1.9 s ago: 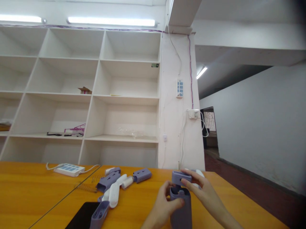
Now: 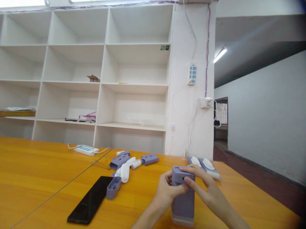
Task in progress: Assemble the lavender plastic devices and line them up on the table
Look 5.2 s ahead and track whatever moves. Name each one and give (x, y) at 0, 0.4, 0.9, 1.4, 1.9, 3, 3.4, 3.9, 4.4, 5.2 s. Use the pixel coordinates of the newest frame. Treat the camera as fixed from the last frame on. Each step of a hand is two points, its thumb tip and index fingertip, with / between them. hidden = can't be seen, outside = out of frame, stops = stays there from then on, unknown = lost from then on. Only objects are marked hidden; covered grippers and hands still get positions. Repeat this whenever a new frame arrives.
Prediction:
lavender end cap: (183, 176) (182, 177) (183, 178) (195, 171) (189, 202) (194, 218) (197, 224) (200, 223) (201, 224) outside
lavender device body with capped roller: (183, 204) (183, 204) (183, 200) (189, 192) (175, 183) (182, 184) (197, 198) (198, 198) (199, 198) (201, 200)
white oval brush attachment: (119, 172) (119, 172) (119, 172) (119, 172) (119, 172) (119, 172) (119, 172) (141, 174) (167, 177) (193, 203)
left hand: (190, 188)/(187, 176) (192, 195)/(186, 175) (198, 214)/(191, 196) (197, 218)/(188, 189) (169, 169)/(162, 163) (178, 195)/(174, 177) (200, 215)/(194, 186) (129, 168)/(127, 167) (167, 176)/(163, 165) (200, 212)/(196, 189)
right hand: (187, 179)/(182, 170) (186, 180)/(182, 171) (187, 184)/(183, 173) (193, 177)/(195, 170) (183, 192)/(189, 172) (183, 188)/(186, 171) (190, 181)/(192, 175) (199, 179)/(192, 178) (200, 177)/(192, 179) (196, 181)/(193, 182)

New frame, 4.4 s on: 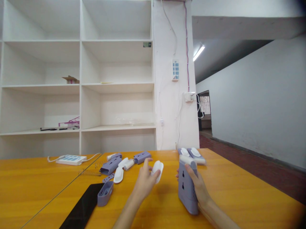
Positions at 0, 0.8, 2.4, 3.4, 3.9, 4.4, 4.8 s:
lavender end cap: (190, 207) (195, 211) (194, 214) outside stops
lavender device body with capped roller: (187, 184) (189, 186) (189, 190) (192, 205) stops
white oval brush attachment: (157, 171) (182, 190) (185, 186) (187, 196) stops
left hand: (158, 170)/(154, 161) (188, 197)/(184, 177) (183, 183)/(181, 172) (194, 219)/(179, 170) (193, 217)/(180, 172) (196, 221)/(182, 174) (191, 222)/(181, 182)
right hand: (186, 166)/(181, 169) (183, 170)/(181, 171) (186, 162)/(178, 172) (178, 168)/(173, 179) (177, 169)/(172, 179) unknown

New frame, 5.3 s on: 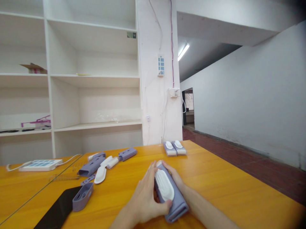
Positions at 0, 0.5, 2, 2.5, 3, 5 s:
lavender end cap: (177, 212) (175, 210) (177, 213) (168, 214) (158, 216) (151, 215)
lavender device body with capped roller: (171, 191) (169, 190) (170, 191) (159, 193) (148, 195) (145, 196)
white oval brush attachment: (164, 185) (161, 184) (165, 186) (159, 187) (153, 187) (147, 181)
left hand: (168, 207)/(159, 166) (170, 200)/(162, 172) (170, 205)/(163, 173) (150, 168)/(148, 160) (140, 162)/(143, 167) (138, 164)/(139, 171)

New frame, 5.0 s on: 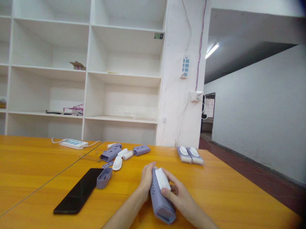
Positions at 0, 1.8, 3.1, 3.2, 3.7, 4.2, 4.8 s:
lavender end cap: (165, 214) (176, 157) stops
lavender device body with capped roller: (160, 194) (176, 147) stops
white oval brush attachment: (163, 180) (173, 147) stops
hollow lavender device body: (141, 150) (141, 150) (142, 149) (142, 149) (145, 151) (157, 155) (158, 169)
left hand: (154, 162)/(155, 169) (166, 178)/(162, 170) (142, 156)/(142, 151) (143, 155)/(143, 152) (140, 157)/(143, 151) (151, 158)/(154, 157) (151, 160)/(154, 165)
right hand: (163, 188)/(162, 171) (165, 166)/(167, 157) (165, 169)/(163, 165) (165, 169)/(163, 165) (166, 170)/(163, 165) (167, 169)/(165, 158) (160, 178)/(156, 157)

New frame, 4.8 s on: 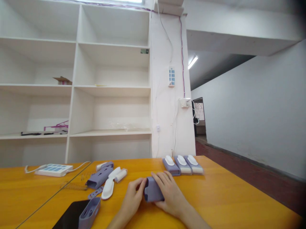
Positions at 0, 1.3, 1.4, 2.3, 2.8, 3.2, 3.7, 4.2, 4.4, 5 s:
hollow lavender device body: (155, 190) (168, 176) (170, 175) (169, 185) (166, 187) (165, 190) (163, 190) (159, 195) stops
white roller head: (120, 175) (138, 181) (137, 181) (151, 187) (149, 191) (152, 190) (153, 191) (148, 201) (146, 203) (148, 196)
translucent pink cover: (123, 173) (140, 179) (139, 179) (134, 182) stops
left hand: (146, 179)/(150, 185) (137, 187)/(138, 180) (136, 184)/(136, 179) (151, 193)/(154, 181) (149, 197)/(150, 193) (152, 198)/(149, 198) (157, 205)/(149, 201) (151, 198)/(149, 191) (150, 206)/(147, 206) (150, 196)/(148, 196)
right hand: (159, 201)/(151, 175) (166, 170)/(169, 165) (170, 167)/(169, 167) (172, 174)/(177, 171) (165, 182)/(167, 175) (159, 204)/(160, 182) (157, 205)/(158, 181) (155, 214)/(152, 185) (156, 210)/(155, 183) (155, 211)/(154, 184)

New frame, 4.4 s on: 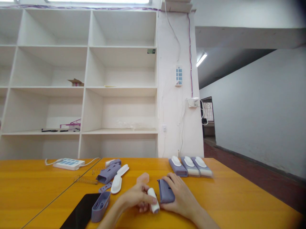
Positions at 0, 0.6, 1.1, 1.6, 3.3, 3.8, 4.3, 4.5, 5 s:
hollow lavender device body: (168, 191) (167, 192) (166, 193) (167, 193) (174, 209) (172, 200) (171, 199) (174, 202) (178, 203)
white roller head: (153, 200) (155, 194) (156, 192) (158, 191) (160, 181) (158, 178) (158, 182) (160, 192) (163, 192)
left hand: (158, 204)/(154, 203) (158, 194)/(155, 194) (157, 194)/(157, 194) (161, 190)/(158, 192) unknown
right hand: (163, 208)/(162, 181) (163, 209)/(161, 182) (161, 209)/(160, 182) (163, 207)/(162, 183) (165, 179)/(160, 199) (161, 182)/(162, 180) (163, 178)/(164, 183) (167, 178)/(165, 181) (170, 173)/(169, 183)

